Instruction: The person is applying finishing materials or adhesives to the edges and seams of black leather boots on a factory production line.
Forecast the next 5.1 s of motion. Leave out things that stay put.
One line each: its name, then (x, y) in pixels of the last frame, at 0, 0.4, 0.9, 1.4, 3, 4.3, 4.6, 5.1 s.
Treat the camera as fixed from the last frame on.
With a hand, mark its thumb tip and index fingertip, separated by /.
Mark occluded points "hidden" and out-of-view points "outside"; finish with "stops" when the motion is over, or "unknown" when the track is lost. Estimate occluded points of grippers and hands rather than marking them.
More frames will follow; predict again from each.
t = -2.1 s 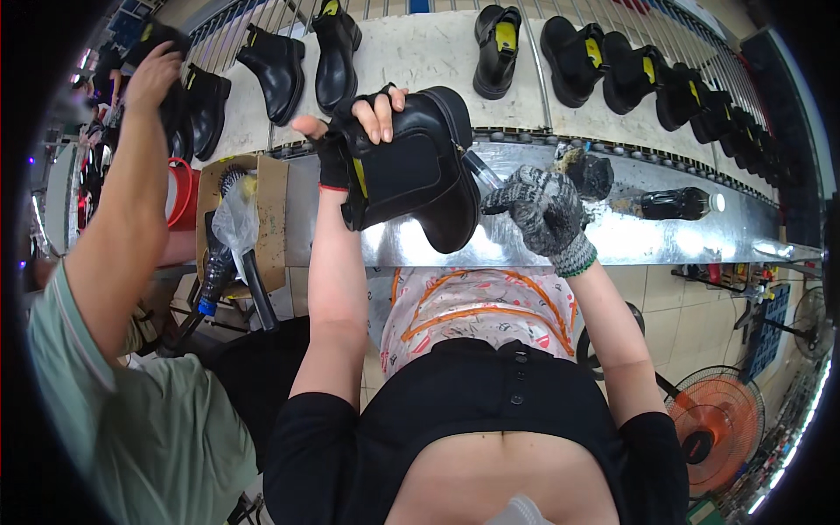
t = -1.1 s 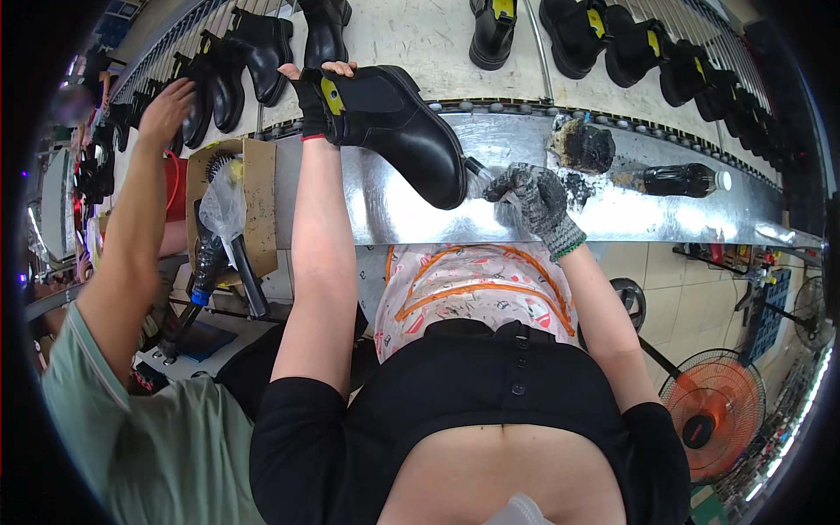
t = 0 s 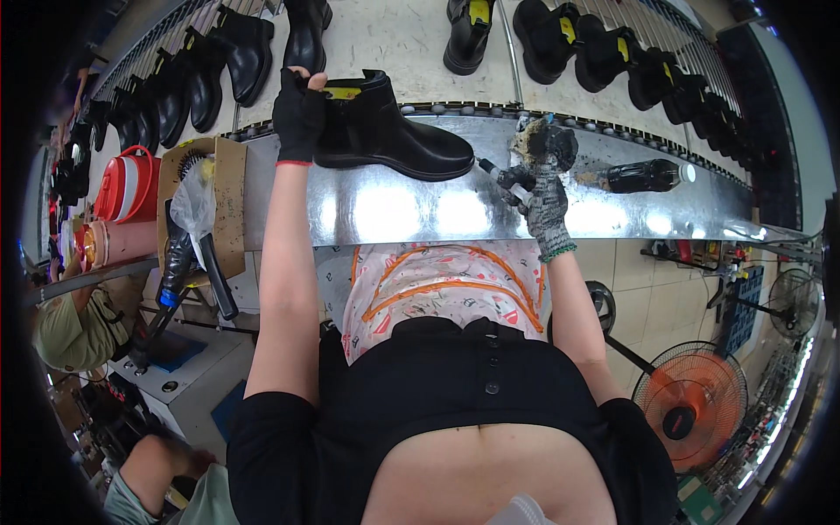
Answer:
black leather ankle boot: (381, 133) (391, 153) (419, 176) (435, 180) (455, 185) (416, 46) (412, 23) (427, 26)
clear syringe barrel: (499, 177) (508, 168) (505, 167) (499, 176) (516, 246) (558, 197) (544, 196) (545, 208)
white syringe plunger: (521, 194) (523, 184) (519, 186) (512, 198) (540, 261) hidden hidden hidden
left hand: (322, 72)/(305, 74) (362, 127)/(311, 123) (395, 189)/(342, 163) (410, 223)/(370, 192) (437, 254)/(425, 217) (398, 62)/(401, 57) (422, 32)/(395, 27) (449, 88)/(410, 47)
right hand: (533, 161)/(509, 174) (515, 169)/(513, 158) (522, 161)/(505, 171) (508, 182)/(496, 184) (537, 238)/(525, 249) (536, 202)/(545, 193) (529, 206)/(536, 200) (526, 212)/(535, 208)

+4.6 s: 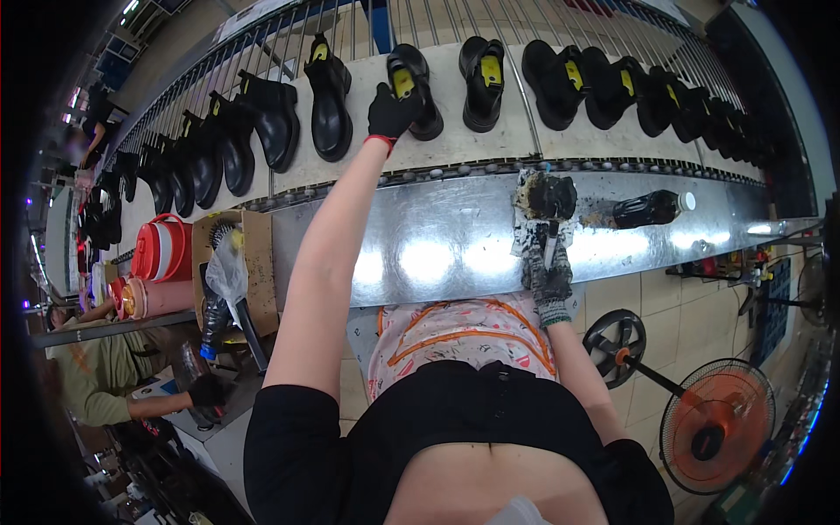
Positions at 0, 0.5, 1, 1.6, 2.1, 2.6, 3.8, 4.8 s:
black leather ankle boot: (413, 89) (427, 89) stops
black leather ankle boot: (329, 101) (329, 101) (329, 101) (329, 101) (329, 101) (329, 101) (342, 97) (385, 217)
clear syringe barrel: (551, 243) (552, 254) (554, 256) (556, 241) (553, 241) (551, 234) (466, 220) (547, 256)
left hand: (424, 97)/(400, 92) (456, 147)/(416, 111) (446, 148)/(421, 114) (533, 247)/(525, 255) (533, 228)/(527, 244) (533, 223)/(520, 244) (361, 125)/(321, 110) (318, 182)/(336, 164)
right hand: (537, 254)/(545, 248) (535, 261)/(544, 256) (536, 263)/(546, 256) (536, 250)/(549, 239) (537, 241)/(542, 232) (534, 241)/(539, 233) (452, 234)/(460, 227) (532, 272)/(557, 250)

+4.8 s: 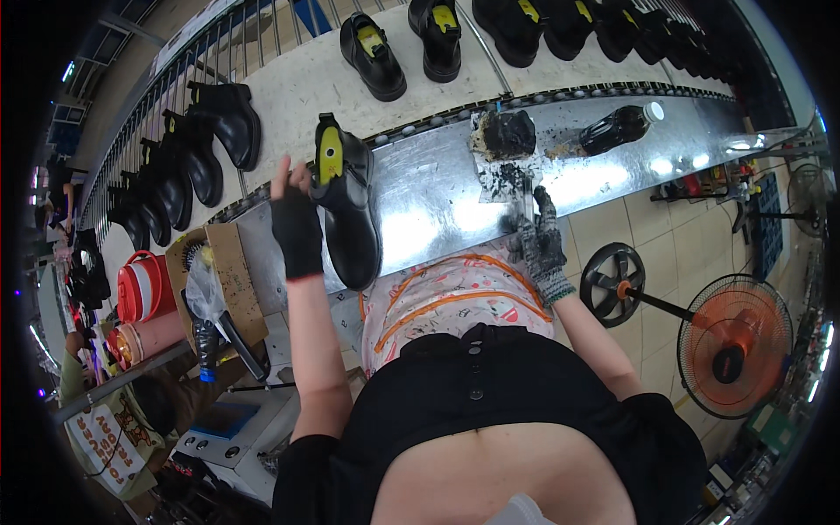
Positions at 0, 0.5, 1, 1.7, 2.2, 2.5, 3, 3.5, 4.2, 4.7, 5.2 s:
black leather ankle boot: (346, 199) (346, 211) (329, 221) (328, 223) (327, 219) (322, 217) (312, 208) (311, 204) (323, 196) (345, 180) (358, 179)
clear syringe barrel: (528, 199) (523, 173) (489, 165) (411, 170) (412, 167) (406, 169) (381, 184) (385, 202) (425, 213) (448, 204) (470, 191)
white syringe plunger: hidden hidden hidden hidden hidden hidden hidden hidden hidden (481, 211) (498, 200)
left hand: (270, 183)/(286, 160) (297, 118)/(336, 152) (237, 202)/(312, 218) (244, 204)/(327, 219) (247, 206)/(330, 218) (237, 194)/(314, 209) (216, 188)/(274, 197) (212, 189)/(262, 196) (216, 175)/(264, 170) (263, 142)/(280, 134) (279, 142)/(266, 144)
right hand: (516, 219)/(537, 191) (526, 203)/(533, 184) (513, 198)/(506, 186) (446, 238)/(432, 204) (447, 217)/(436, 196) (438, 217)/(425, 201) (408, 214)/(397, 211) (412, 209)/(409, 217) (450, 206)/(438, 208) (486, 169)/(461, 192) (503, 161)/(482, 178)

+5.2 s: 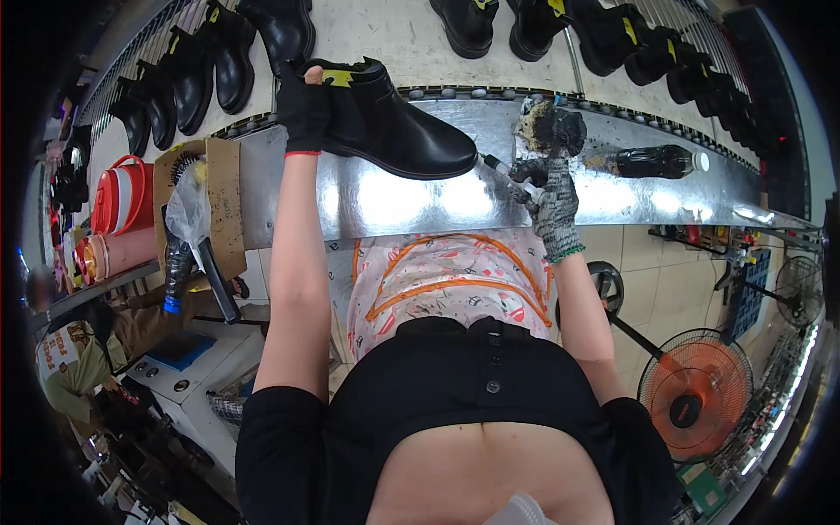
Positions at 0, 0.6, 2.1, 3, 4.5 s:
black leather ankle boot: (390, 127) (404, 169) (447, 184) (435, 125) (411, 7)
clear syringe barrel: (505, 175) (510, 164) (528, 236) (582, 175) (550, 183)
white syringe plunger: (530, 192) (528, 187) (554, 265) hidden hidden
left hand: (315, 64)/(297, 64) (367, 171)/(308, 166) (435, 227)/(435, 197) (394, 144)/(416, 141) (437, 75)/(429, 65)
right hand: (548, 156)/(520, 165) (521, 170)/(515, 162) (555, 253)/(537, 258) (577, 199)/(592, 170) (540, 198)/(551, 178)

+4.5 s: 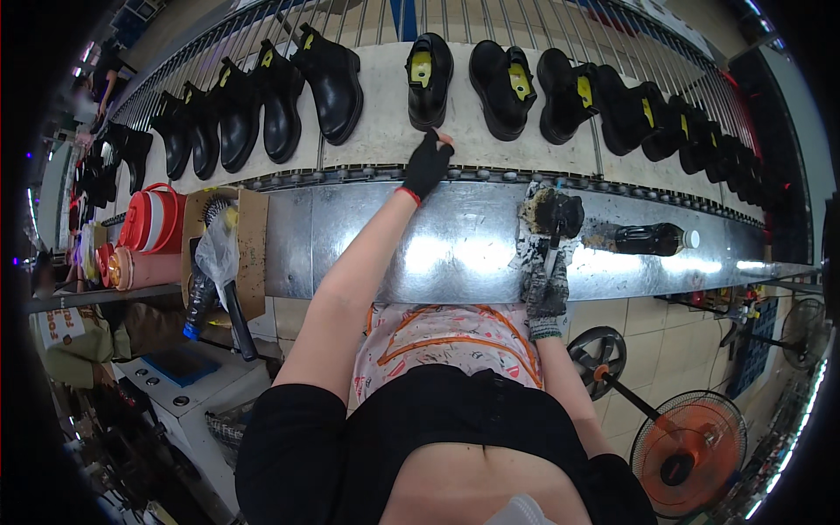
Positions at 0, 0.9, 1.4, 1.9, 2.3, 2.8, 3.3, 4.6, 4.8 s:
clear syringe barrel: (551, 255) (535, 268) (488, 331) (466, 420) (455, 222) (434, 229) (408, 234) (433, 216) (455, 232)
white syringe plunger: hidden hidden (487, 341) (469, 422) (564, 258) (589, 264) (557, 265) stops
plastic bottle of dark liquid: (652, 239) (652, 239) (652, 239) (652, 239) (652, 239) (652, 239) (648, 228) (504, 263) (515, 267)
white bottle cap: (692, 239) (692, 239) (692, 239) (692, 239) (692, 239) (692, 239) (686, 214) (444, 226) hidden
left hand: (455, 148)/(448, 137) (502, 290)/(520, 256) (464, 348)/(461, 329) (450, 439)/(467, 398) (461, 237)/(456, 221) (449, 234)/(451, 226) (430, 237)/(435, 222) (457, 227)/(463, 197) (462, 245)/(473, 210)
right hand: (540, 269)/(552, 250) (527, 290)/(553, 259) (515, 383)/(527, 344) (541, 419)/(541, 367) (583, 283)/(585, 250) (586, 260)/(608, 246) (645, 218)/(660, 216) (483, 281)/(509, 224) (497, 283)/(518, 227)

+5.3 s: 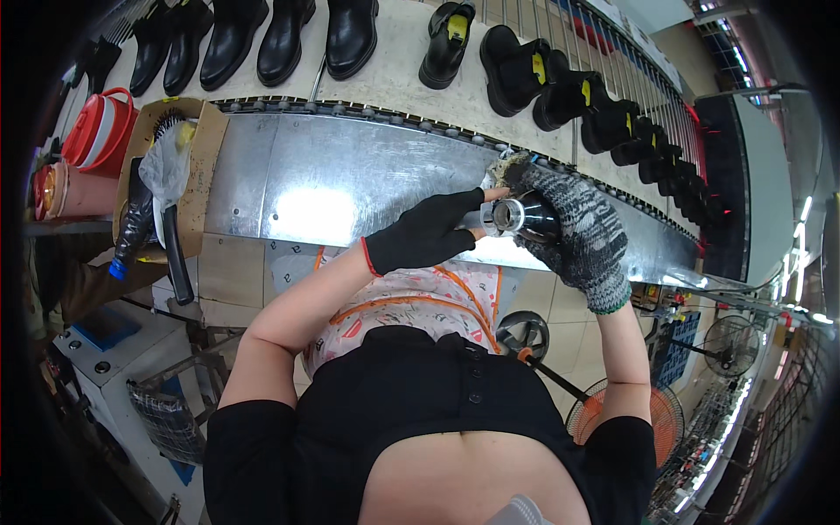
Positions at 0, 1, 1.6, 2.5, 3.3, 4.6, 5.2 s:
clear syringe barrel: (488, 218) (491, 210) (491, 209) (489, 209) (488, 206) (423, 149) (393, 159)
plastic bottle of dark liquid: (538, 219) (546, 211) (548, 212) (550, 208) (552, 207) (522, 206) (527, 213)
white bottle cap: hidden hidden hidden hidden hidden (523, 164) (550, 183)
left hand: (478, 235)/(504, 190) (487, 228)/(513, 181) (489, 230)/(512, 183) (487, 229)/(513, 180) (490, 225)/(515, 176) (479, 171)/(481, 139) (458, 174)/(453, 150)
right hand: (528, 230)/(534, 179) (544, 224)/(543, 170) (544, 222)/(543, 169) (547, 218)/(547, 167) (544, 221)/(548, 167) (476, 231)/(508, 178) (451, 230)/(485, 173)

